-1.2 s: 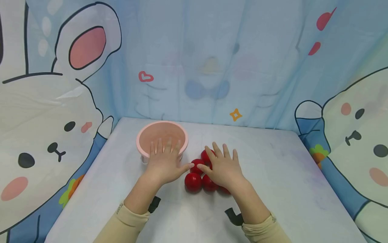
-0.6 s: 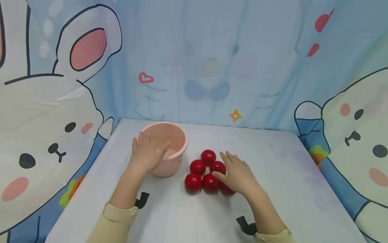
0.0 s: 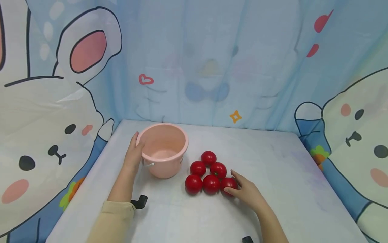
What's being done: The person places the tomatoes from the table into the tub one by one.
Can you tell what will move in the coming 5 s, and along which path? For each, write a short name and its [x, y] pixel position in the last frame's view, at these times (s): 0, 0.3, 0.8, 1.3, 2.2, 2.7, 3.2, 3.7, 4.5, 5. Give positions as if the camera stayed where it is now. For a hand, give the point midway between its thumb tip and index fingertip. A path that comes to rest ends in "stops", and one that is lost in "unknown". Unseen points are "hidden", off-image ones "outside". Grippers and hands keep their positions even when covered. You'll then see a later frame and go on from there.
pink plastic bucket: [164, 151] [163, 150] [164, 159] stops
red tomato: [229, 186] [229, 187] [228, 186] [231, 182] [212, 136] [180, 131] [160, 142] [154, 153] [157, 164] [160, 167]
left hand: [153, 135] [153, 136] [153, 143] stops
right hand: [236, 178] [237, 182] [237, 181] [239, 178] [223, 133] [191, 128] [170, 140] [163, 152] [165, 157] [166, 152]

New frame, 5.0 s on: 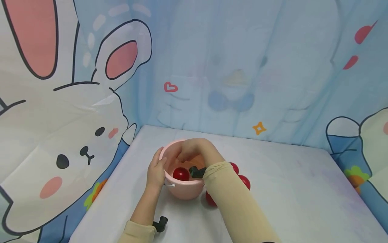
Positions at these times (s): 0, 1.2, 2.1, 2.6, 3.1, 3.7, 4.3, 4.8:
red tomato: [244, 182] [244, 182] [242, 184] [243, 183] [247, 168] [240, 150] [214, 139] [196, 140]
right hand: [187, 160] [251, 178] [249, 181] [251, 180] [255, 165] [248, 147] [224, 137] [206, 137]

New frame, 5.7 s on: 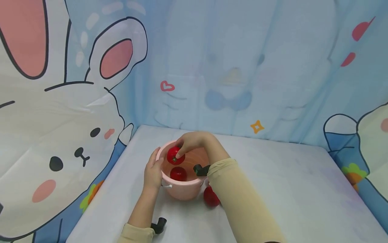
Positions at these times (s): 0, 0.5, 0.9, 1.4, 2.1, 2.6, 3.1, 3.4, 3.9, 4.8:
red tomato: [176, 155] [175, 162] [172, 165] [180, 173] stops
red tomato: [231, 169] [231, 169] [231, 169] [231, 169] [231, 169] [231, 169] [231, 169] [232, 169] [232, 170] [235, 155]
right hand: [186, 154] [185, 160] [183, 159] [186, 151] [223, 136] [239, 158] [238, 165] [238, 166] [239, 166] [244, 152]

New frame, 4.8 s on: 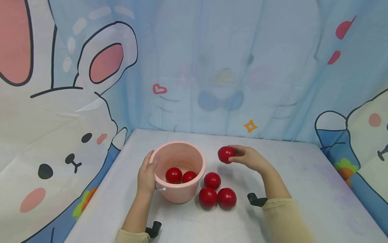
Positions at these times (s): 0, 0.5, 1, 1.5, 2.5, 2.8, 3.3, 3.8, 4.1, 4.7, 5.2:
red tomato: [226, 155] [223, 143] [204, 135] [185, 138] [166, 161] [166, 165] [172, 174] [178, 182] stops
right hand: [237, 152] [235, 140] [216, 133] [198, 136] [178, 157] [177, 161] [176, 163] [175, 155] [181, 144] [232, 158] [238, 188]

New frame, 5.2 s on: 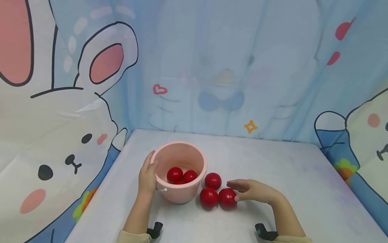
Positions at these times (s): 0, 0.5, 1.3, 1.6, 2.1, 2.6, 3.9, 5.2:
red tomato: [227, 198] [228, 198] [229, 198] [232, 193] [232, 173] [229, 159] [179, 149] [167, 166]
right hand: [239, 188] [238, 192] [239, 193] [243, 188] [244, 168] [241, 155] [190, 145] [176, 163]

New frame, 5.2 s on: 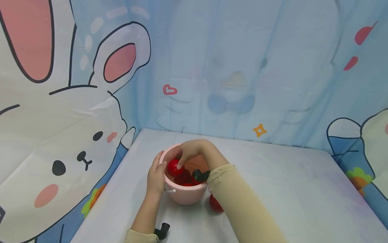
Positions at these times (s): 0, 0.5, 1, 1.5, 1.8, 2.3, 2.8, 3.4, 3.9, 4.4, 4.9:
red tomato: [176, 167] [175, 177] stops
red tomato: [221, 184] [221, 184] [221, 184] [221, 184] [221, 184] [221, 184] [221, 184] [222, 183] [222, 182] [226, 171] [230, 149]
right hand: [184, 164] [186, 160] [197, 142] [226, 147] [230, 161] [231, 173] [231, 178] [232, 179] [232, 178] [236, 166] [241, 146]

